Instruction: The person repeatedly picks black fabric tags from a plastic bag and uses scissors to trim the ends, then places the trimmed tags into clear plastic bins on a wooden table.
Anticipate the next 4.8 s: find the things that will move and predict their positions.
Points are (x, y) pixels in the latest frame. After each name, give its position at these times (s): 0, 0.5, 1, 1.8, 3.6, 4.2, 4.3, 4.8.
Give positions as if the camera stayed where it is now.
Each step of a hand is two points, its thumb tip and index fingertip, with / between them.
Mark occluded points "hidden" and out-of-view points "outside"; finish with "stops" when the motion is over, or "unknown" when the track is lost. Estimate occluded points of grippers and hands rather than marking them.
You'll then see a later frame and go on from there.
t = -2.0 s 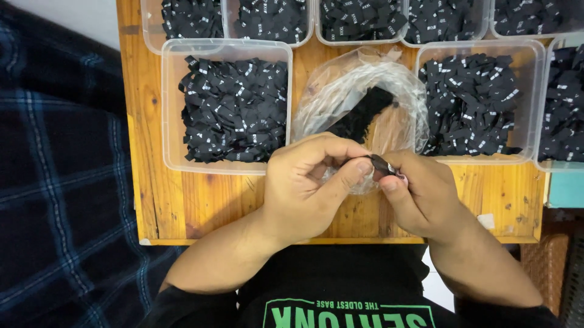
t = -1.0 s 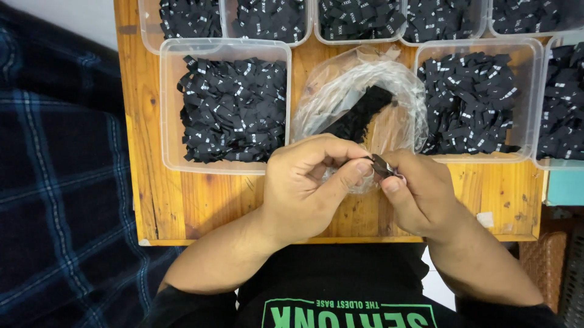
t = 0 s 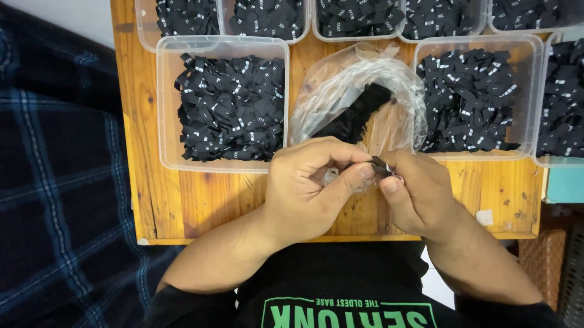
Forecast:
pink-handled thread snips: (390, 171) (388, 171) (383, 169) (395, 160) (432, 157) (407, 140) (410, 138) (414, 127)
black fabric tag: (368, 162) (367, 162) (367, 160) (364, 149) (345, 143) (347, 153) (348, 152) (354, 142)
left hand: (370, 164)/(369, 164) (369, 167)/(370, 166) (367, 164)/(368, 165) (359, 153)/(368, 142) (343, 155)/(337, 119) (350, 157)/(342, 122) (353, 157)/(345, 125) (348, 153)/(342, 131)
right hand: (388, 180)/(379, 177) (386, 181)/(381, 178) (385, 175)/(381, 178) (401, 168)/(382, 170) (378, 161)/(376, 133) (361, 144)/(364, 137) (362, 142)/(367, 138) (370, 140)/(367, 120)

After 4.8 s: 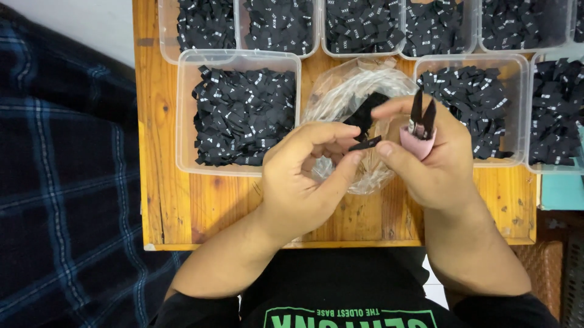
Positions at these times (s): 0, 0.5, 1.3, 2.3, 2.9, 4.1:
pink-handled thread snips: (419, 130) (417, 143) (416, 143) (410, 141) (375, 140) (369, 144)
black fabric tag: (365, 144) (362, 146) (367, 153) (366, 141) (332, 132) (339, 132)
left hand: (360, 153)/(355, 132) (353, 153)/(352, 129) (360, 155)/(361, 149) (360, 157)/(358, 133) (333, 141)/(325, 124) (336, 138)/(334, 140)
right hand: (379, 143)/(376, 125) (376, 143)/(371, 137) (377, 148)/(382, 155) (372, 148)/(376, 151) (378, 147)/(358, 146) (359, 156)/(358, 146)

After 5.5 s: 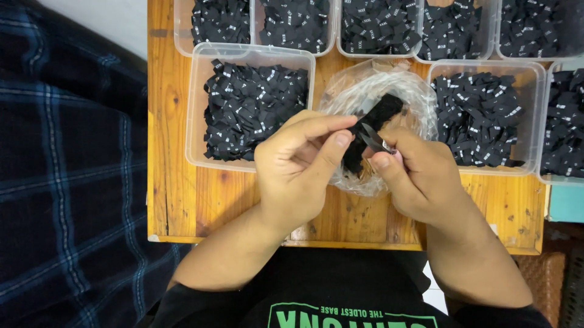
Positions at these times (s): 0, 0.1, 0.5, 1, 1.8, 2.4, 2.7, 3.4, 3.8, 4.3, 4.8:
pink-handled thread snips: (384, 148) (382, 149) (384, 148) (386, 147) (385, 151) (386, 156) (385, 156) (384, 157) (383, 156) (378, 155) (374, 156)
black fabric tag: (352, 130) (350, 129) (354, 136) (341, 132) (352, 143) (355, 149) stops
left hand: (344, 134)/(351, 122) (346, 136)/(349, 118) (353, 141)/(353, 130) (346, 136)/(348, 124) (357, 148)/(357, 137) (364, 154)/(363, 145) (363, 154)/(364, 145) (365, 155)/(364, 141) (363, 153)/(363, 145) (364, 155)/(364, 144) (365, 153)/(366, 156)
right hand: (380, 156)/(371, 156) (380, 158)/(366, 155) (383, 159)/(372, 153) (384, 157)/(370, 153) (383, 164)/(374, 154) (385, 167)/(376, 157) (383, 168)/(374, 157) (382, 167)/(371, 155) (379, 168)/(371, 157) (379, 165)/(373, 168) (378, 166)/(376, 182)

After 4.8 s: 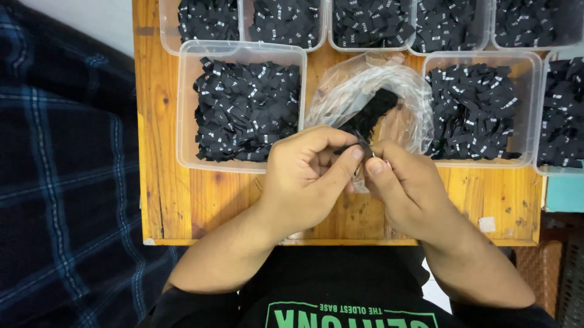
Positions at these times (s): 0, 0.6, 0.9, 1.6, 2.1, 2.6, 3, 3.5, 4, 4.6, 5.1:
pink-handled thread snips: (369, 153) (363, 152) (364, 150) (366, 141) (412, 144) (422, 133) (422, 133) (432, 131) (441, 136) (444, 134) (441, 141)
black fabric tag: (347, 148) (345, 149) (343, 148) (354, 140) (374, 155) (377, 144) (380, 146) (367, 135) hidden hidden hidden
left hand: (359, 151)/(360, 154) (354, 146)/(358, 153) (355, 143)/(358, 154) (352, 140)/(354, 154) (371, 158)/(370, 161) (360, 152)/(371, 135) (367, 152)/(378, 143) (351, 141)/(353, 124) (164, 11)/outside (193, 24)/(196, 13) (226, 81)/(233, 76)
right hand: (373, 163)/(371, 179) (368, 162)/(366, 185) (369, 158)/(373, 187) (372, 147)/(376, 179) (382, 153)/(381, 157) (396, 141)/(396, 148) (396, 145)/(394, 151) (410, 141)/(392, 133) (414, 146)/(402, 133) (414, 140)/(405, 132) (410, 146)/(400, 136)

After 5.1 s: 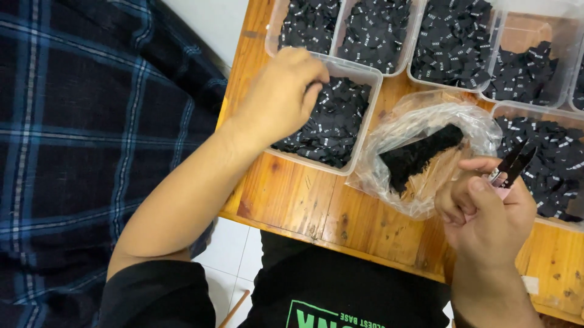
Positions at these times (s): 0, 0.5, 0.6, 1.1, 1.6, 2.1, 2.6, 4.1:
pink-handled thread snips: (504, 179) (503, 177) (502, 178) (503, 179) (493, 179) (453, 181) (478, 185) (477, 186)
black fabric tag: hidden hidden hidden hidden hidden (420, 178) (452, 179) (447, 170)
left hand: (314, 85)/(322, 82) (306, 98)/(313, 102) (306, 99)/(311, 104) (308, 98)/(311, 102) (311, 101)/(306, 110) (412, 159)/(415, 161) (443, 163)/(459, 161) (372, 124)/(372, 107)
right hand: (470, 179)/(463, 167) (475, 176)/(463, 166) (473, 176)/(463, 167) (473, 178)/(463, 167) (466, 179)/(452, 170) (434, 187)/(420, 171) (449, 191)/(444, 188) (444, 181)/(444, 182)

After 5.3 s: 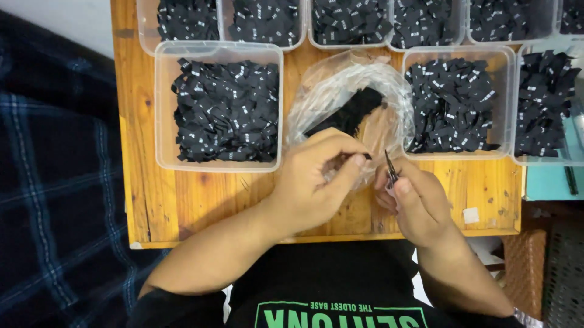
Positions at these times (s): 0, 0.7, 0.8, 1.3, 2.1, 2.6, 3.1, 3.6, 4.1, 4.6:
pink-handled thread snips: (392, 177) (377, 167) (376, 166) (375, 167) (373, 165) (372, 164) (367, 161) (381, 162) stops
left hand: (362, 159)/(371, 158) (362, 156)/(368, 150) (362, 157)/(367, 151) (365, 160)/(368, 156) (365, 156)/(370, 157) (363, 156)/(367, 159) (358, 151)/(364, 156) (363, 153)/(368, 146) (365, 161)/(369, 159) (358, 163)/(352, 155)
right hand: (400, 181)/(377, 189) (383, 177)/(373, 184) (381, 177)/(371, 182) (379, 177)/(369, 181) (382, 171)/(364, 181) (381, 171)/(365, 183) (377, 165)/(365, 182) (391, 162)/(370, 178) stops

